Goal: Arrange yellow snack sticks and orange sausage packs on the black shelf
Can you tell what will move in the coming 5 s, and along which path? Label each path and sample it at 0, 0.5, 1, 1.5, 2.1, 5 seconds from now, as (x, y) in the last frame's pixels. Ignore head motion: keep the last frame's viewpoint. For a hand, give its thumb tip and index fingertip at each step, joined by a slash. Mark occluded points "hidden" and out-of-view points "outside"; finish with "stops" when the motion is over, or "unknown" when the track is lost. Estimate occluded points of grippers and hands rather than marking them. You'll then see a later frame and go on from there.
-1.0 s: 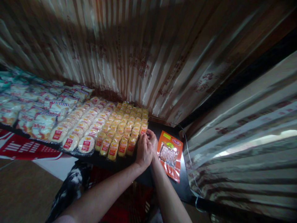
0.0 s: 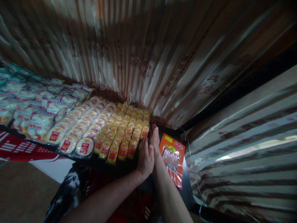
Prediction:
left hand: (150, 146)/(148, 138) (148, 146)/(144, 137) (150, 150)/(147, 141) (149, 175)/(149, 166) outside/(138, 220) (116, 196)/(116, 192)
right hand: (157, 129)/(154, 124) (151, 125)/(149, 121) (153, 128)/(153, 124) (156, 147)/(152, 141) (136, 196)/(131, 193) (120, 193)/(120, 187)

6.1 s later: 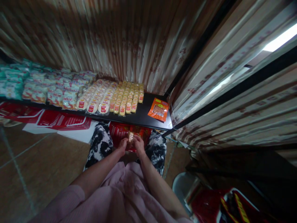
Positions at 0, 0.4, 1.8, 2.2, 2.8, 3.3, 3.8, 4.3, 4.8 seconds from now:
small yellow snack pack with red label: (131, 138) (131, 139) (135, 134) (140, 129) (143, 119) (143, 114) (143, 110) (144, 106) (144, 104)
left hand: (129, 140)/(130, 140) (128, 142)/(129, 141) (134, 138)/(133, 138) (139, 135)/(137, 134) (139, 126)/(141, 121) (139, 121)/(141, 115) (141, 116)/(142, 112) (142, 114)/(144, 111) (144, 113)/(145, 108)
right hand: (134, 139)/(134, 136) (135, 139)/(133, 136) (136, 137)/(136, 135) (140, 133)/(140, 131) (145, 121)/(144, 120) (145, 116)/(145, 115) (144, 112)/(144, 111) (145, 109)/(144, 109) (145, 107)/(144, 106)

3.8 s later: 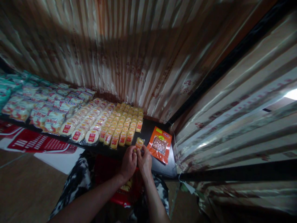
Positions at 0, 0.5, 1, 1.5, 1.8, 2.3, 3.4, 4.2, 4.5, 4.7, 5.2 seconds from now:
small yellow snack pack with red label: (139, 145) (140, 139) (140, 136) (140, 133) (140, 131) (139, 131) stops
left hand: (135, 154)/(137, 148) (137, 151)/(139, 146) (140, 150)/(141, 142) (141, 145)/(141, 138) (141, 145)/(141, 136) (140, 144)/(140, 136) (141, 144)/(141, 138) (140, 144)/(140, 136) (139, 145)/(140, 137) (139, 146)/(140, 137) (142, 152)/(144, 146)
right hand: (139, 149)/(139, 146) (141, 144)/(140, 141) (141, 140)/(140, 137) (141, 137)/(141, 133) (140, 135)/(140, 131) (141, 134)/(140, 131) (144, 130)/(144, 128) (141, 128)/(141, 126) (141, 129)/(142, 127) (141, 130)/(143, 128) (144, 146)/(142, 143)

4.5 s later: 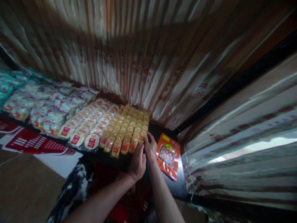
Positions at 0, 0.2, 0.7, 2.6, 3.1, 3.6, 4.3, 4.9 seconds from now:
left hand: (144, 155)/(145, 145) (143, 156)/(145, 145) (146, 164)/(149, 156) unknown
right hand: (146, 136)/(146, 133) (146, 137)/(148, 134) (149, 157)/(146, 153) unknown

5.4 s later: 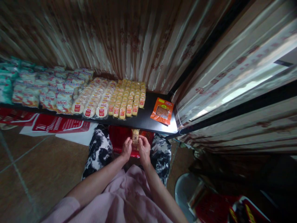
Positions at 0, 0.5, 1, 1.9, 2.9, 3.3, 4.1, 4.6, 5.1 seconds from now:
small yellow snack pack with red label: (135, 137) (134, 136) (133, 135) (138, 132) (140, 132) (141, 129) (142, 126) (146, 116) (145, 109)
right hand: (140, 139)/(138, 137) (139, 138)/(137, 137) (137, 138)/(135, 136) (141, 136)/(141, 133) (143, 134)/(142, 134) (142, 134)/(142, 133) (144, 130)/(143, 128) (146, 121)/(145, 119) (145, 113)/(145, 111)

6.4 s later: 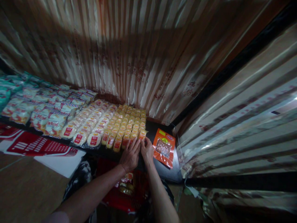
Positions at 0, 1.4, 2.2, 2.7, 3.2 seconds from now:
right hand: (143, 140)/(142, 138) (141, 134)/(143, 130) (141, 131)/(144, 126) (142, 133)/(147, 130) (140, 136)/(145, 132)

